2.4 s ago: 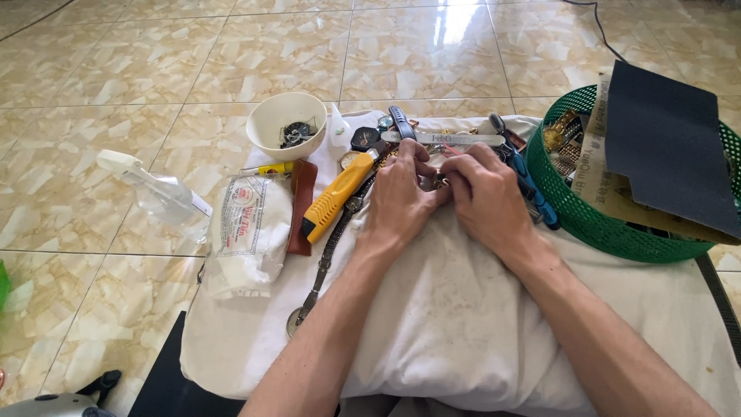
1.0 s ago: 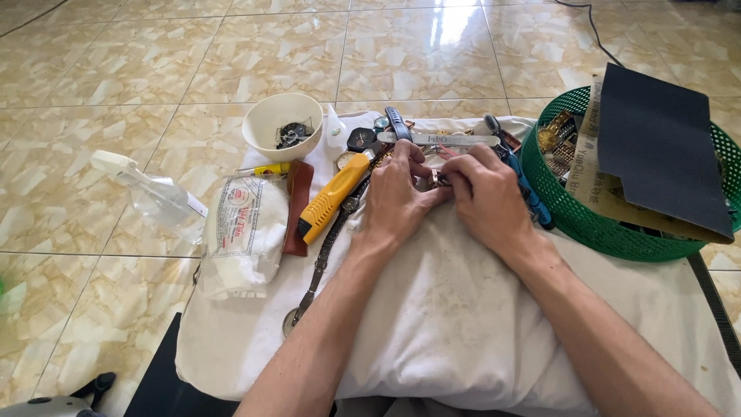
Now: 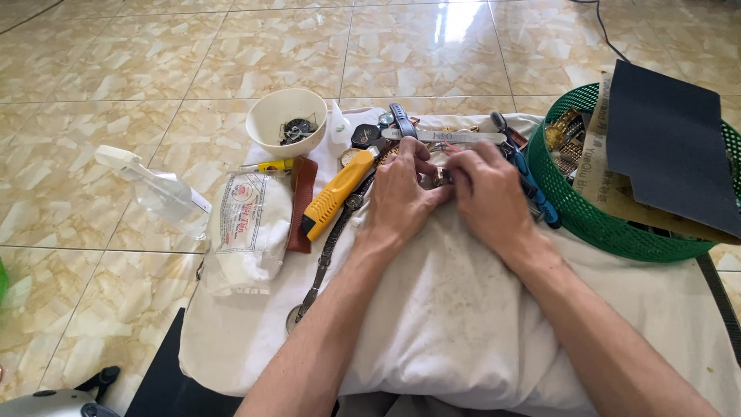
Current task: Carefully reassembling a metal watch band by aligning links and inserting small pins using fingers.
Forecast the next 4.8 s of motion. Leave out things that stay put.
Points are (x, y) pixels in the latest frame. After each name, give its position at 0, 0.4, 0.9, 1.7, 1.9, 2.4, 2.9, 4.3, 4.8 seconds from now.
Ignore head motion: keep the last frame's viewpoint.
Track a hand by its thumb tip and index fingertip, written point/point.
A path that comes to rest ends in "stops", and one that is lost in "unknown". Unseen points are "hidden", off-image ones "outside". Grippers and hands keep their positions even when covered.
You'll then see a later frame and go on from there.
left hand: (455, 190)/(429, 159) (454, 193)/(430, 158) (449, 192)/(429, 158) (452, 187)/(426, 152) stops

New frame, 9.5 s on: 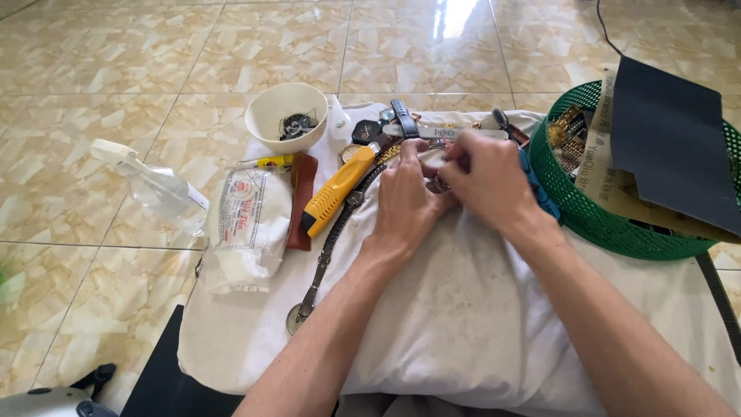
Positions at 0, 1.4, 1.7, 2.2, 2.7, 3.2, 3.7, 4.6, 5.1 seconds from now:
left hand: (460, 188)/(429, 145) (459, 190)/(427, 142) (460, 189)/(429, 143) (459, 189)/(428, 144) (457, 189)/(427, 142) (457, 188)/(428, 142) (443, 197)/(434, 135) (450, 188)/(437, 161) (448, 185)/(437, 147)
right hand: (450, 168)/(450, 163) (460, 172)/(459, 165) (451, 168)/(449, 160) (449, 173)/(447, 168) (455, 177)/(458, 174) (455, 173)/(458, 169) (462, 183)/(456, 173) (464, 171)/(461, 164) (457, 178)/(455, 171)

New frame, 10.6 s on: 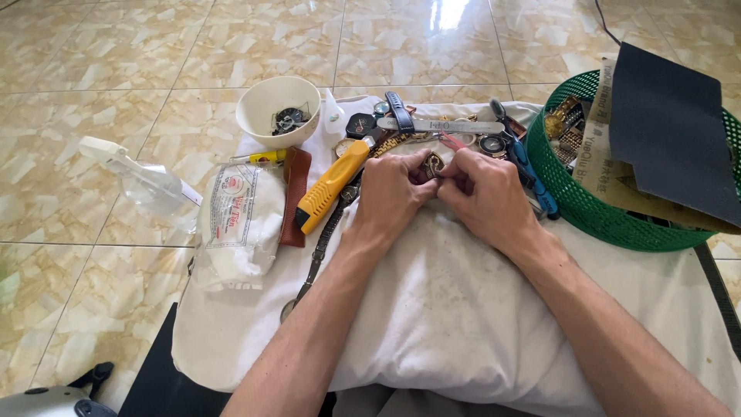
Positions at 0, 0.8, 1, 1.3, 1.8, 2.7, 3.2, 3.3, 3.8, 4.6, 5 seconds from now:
right hand: (446, 184)/(447, 179) (448, 182)/(447, 175) (449, 180)/(449, 171) (446, 182)/(445, 175) (454, 178)/(455, 172) (453, 179)/(451, 172) (447, 175)/(446, 169) (452, 180)/(453, 172) (458, 182)/(456, 175) (456, 176)/(447, 165) (454, 170)/(444, 160)

